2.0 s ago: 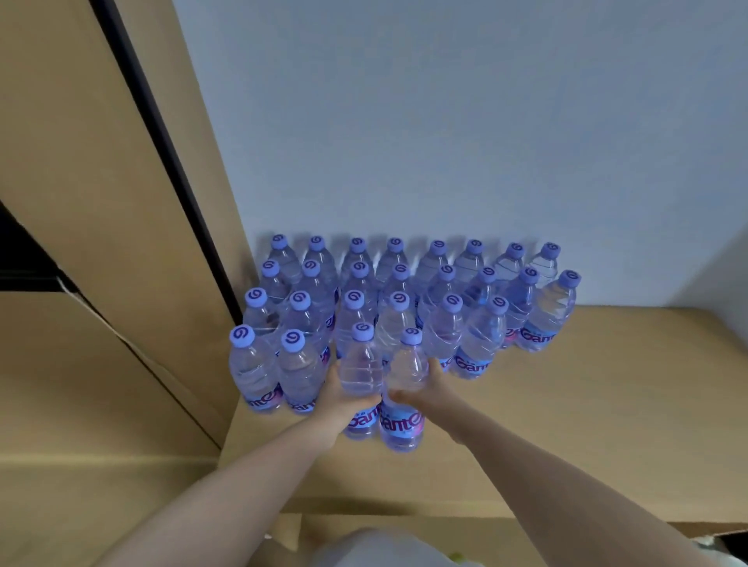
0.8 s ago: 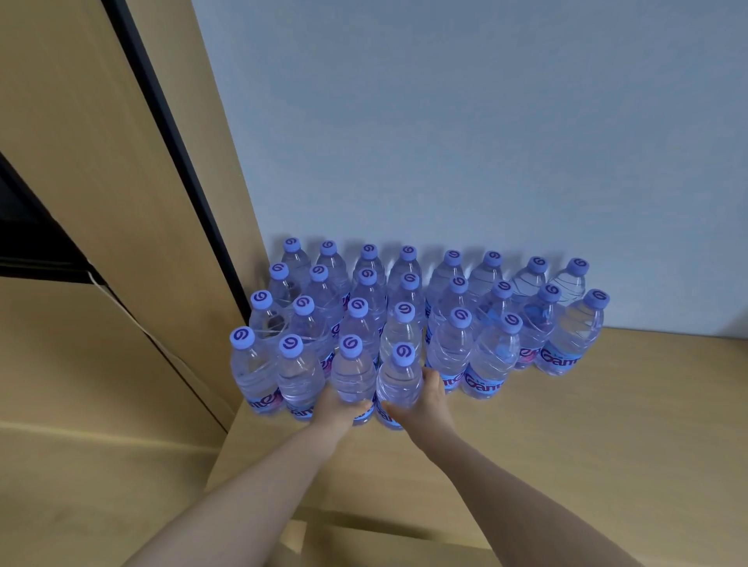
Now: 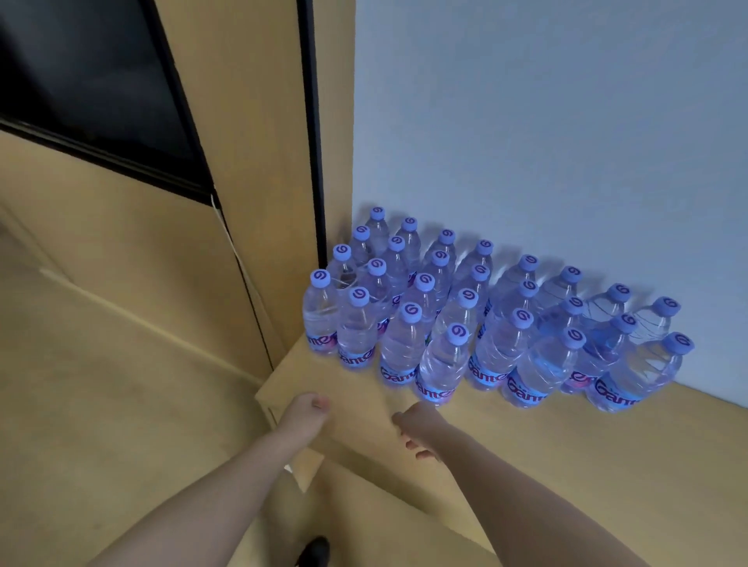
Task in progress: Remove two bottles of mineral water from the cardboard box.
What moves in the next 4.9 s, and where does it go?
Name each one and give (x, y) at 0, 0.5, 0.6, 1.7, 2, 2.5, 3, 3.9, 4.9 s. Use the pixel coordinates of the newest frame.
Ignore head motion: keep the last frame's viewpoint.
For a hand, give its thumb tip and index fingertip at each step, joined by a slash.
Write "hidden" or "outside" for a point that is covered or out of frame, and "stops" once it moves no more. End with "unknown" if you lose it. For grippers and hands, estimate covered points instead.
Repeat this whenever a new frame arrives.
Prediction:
left hand: (329, 408)/(332, 410) (161, 456)/(166, 455) (117, 458)/(119, 457) outside outside outside outside outside outside
right hand: (396, 417)/(400, 427) (231, 405)/(242, 414) (190, 402)/(201, 408) outside outside outside outside outside outside

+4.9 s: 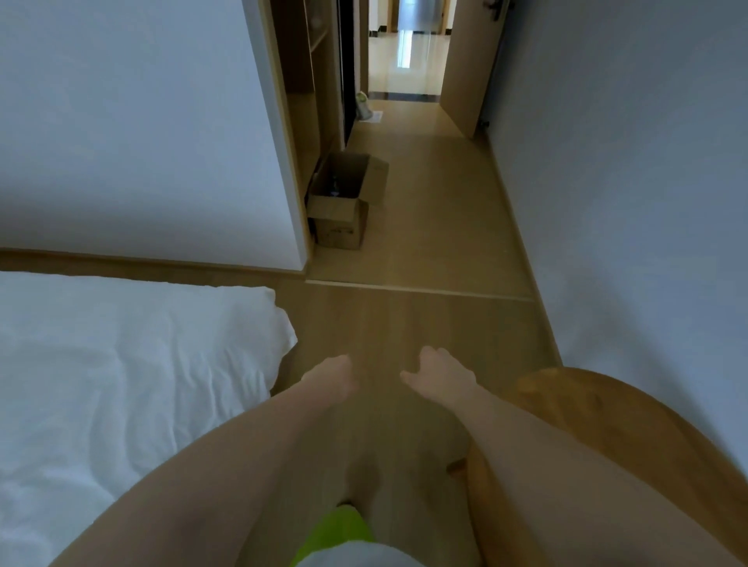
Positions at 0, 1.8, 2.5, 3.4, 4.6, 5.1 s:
left hand: (351, 377)/(348, 381) (387, 116)/(383, 121) (361, 95)/(356, 101) (353, 116)/(352, 119) (347, 192)/(348, 194) (343, 204)/(346, 208)
right hand: (401, 370)/(422, 366) (409, 109)/(418, 113) (385, 81)/(386, 86) (359, 98)/(361, 99) (341, 182)/(344, 186) unknown

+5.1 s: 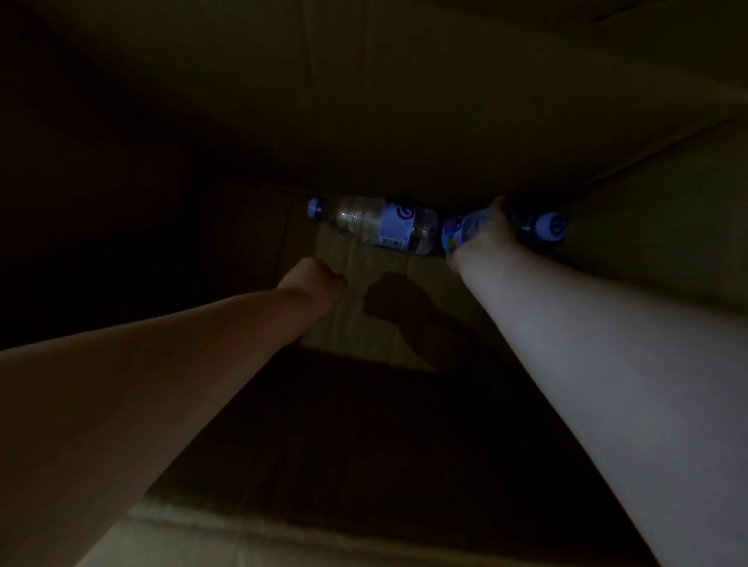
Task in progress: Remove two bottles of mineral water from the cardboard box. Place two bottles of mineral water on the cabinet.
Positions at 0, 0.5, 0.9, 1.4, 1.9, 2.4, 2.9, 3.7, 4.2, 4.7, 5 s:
clear water bottle with blue cap: (485, 251) (480, 268) (362, 291) (277, 307) (252, 282) (270, 288) (246, 282) outside hidden hidden hidden
clear water bottle with blue cap: (378, 223) (378, 223) (378, 223) (378, 223) (375, 223) (351, 267) (355, 277) (241, 345) hidden hidden hidden
left hand: (335, 279)/(331, 292) (325, 278)/(329, 258) (350, 356)/(353, 265) (313, 282)/(276, 282) (283, 261)/(249, 265) (294, 268)/(255, 273) (275, 259)/(232, 267) outside unknown

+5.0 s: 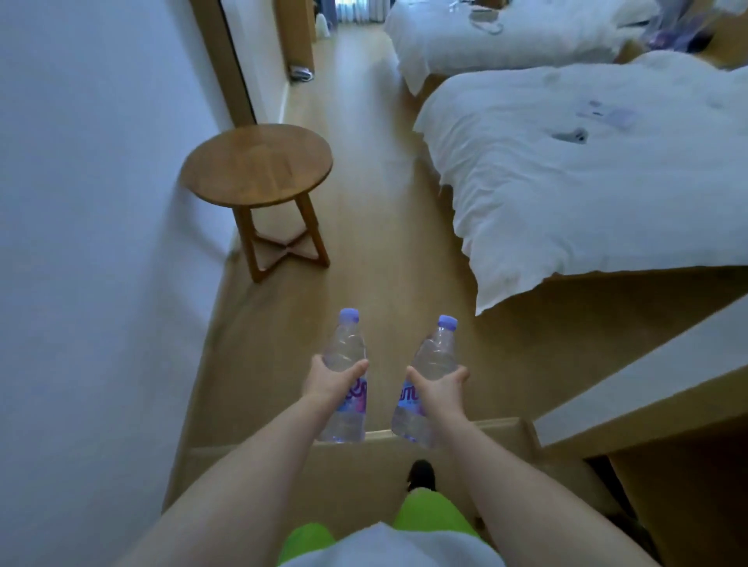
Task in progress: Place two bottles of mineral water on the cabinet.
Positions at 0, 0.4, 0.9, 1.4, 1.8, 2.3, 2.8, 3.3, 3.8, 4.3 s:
clear water bottle with blue cap: (345, 378) (341, 280) (365, 171) (351, 112) (361, 86) (372, 51) (360, 32) (361, 14) outside outside
clear water bottle with blue cap: (428, 380) (412, 269) (416, 153) (394, 99) (396, 76) (402, 39) (386, 17) (382, 5) outside outside
left hand: (368, 360)/(337, 362) (361, 263)/(331, 271) (379, 159)/(355, 165) (363, 104)/(344, 107) (372, 79)/(355, 82) (381, 46)/(366, 48) (367, 26)/(353, 30) (367, 10)/(354, 11) outside outside
right hand: (403, 368)/(442, 371) (394, 266)/(423, 264) (399, 155)/(423, 149) (383, 102)/(402, 98) (385, 80)/(402, 78) (392, 44)/(405, 41) (379, 21)/(390, 20) (376, 9)/(386, 9) outside outside

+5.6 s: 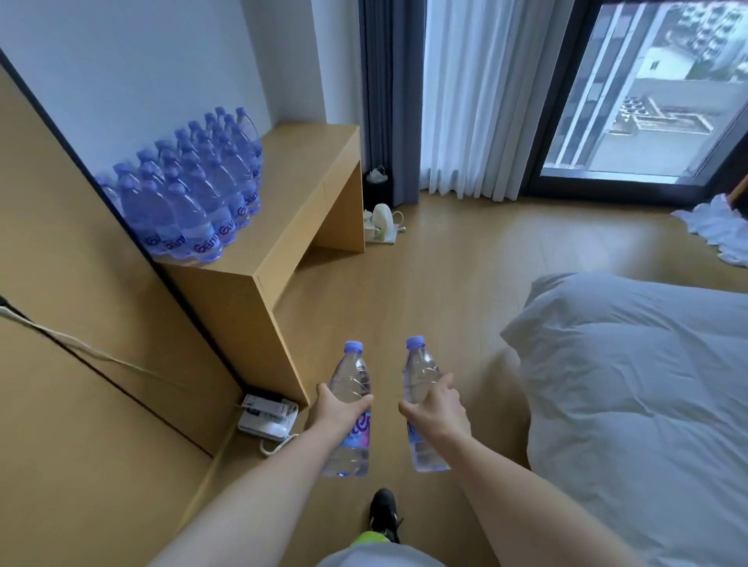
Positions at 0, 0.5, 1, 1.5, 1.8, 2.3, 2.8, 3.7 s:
clear water bottle with blue cap: (349, 409) (323, 276) (318, 215) (288, 182) (273, 168) (259, 163) (261, 163) (253, 163)
clear water bottle with blue cap: (424, 404) (378, 265) (352, 202) (313, 167) (291, 159) (269, 152) (270, 152) (264, 154)
left hand: (373, 395)/(337, 393) (336, 261)/(311, 269) (325, 198)/(310, 214) (292, 168)/(280, 179) (279, 160)/(264, 163) (269, 157)/(248, 160) (272, 159)/(247, 160) (262, 163)/(259, 162)
right hand: (400, 399)/(438, 384) (364, 264)/(386, 259) (339, 201)/(353, 196) (301, 159)/(310, 164) (284, 156)/(286, 157) (272, 153)/(255, 150) (276, 157)/(258, 146) (267, 158)/(263, 155)

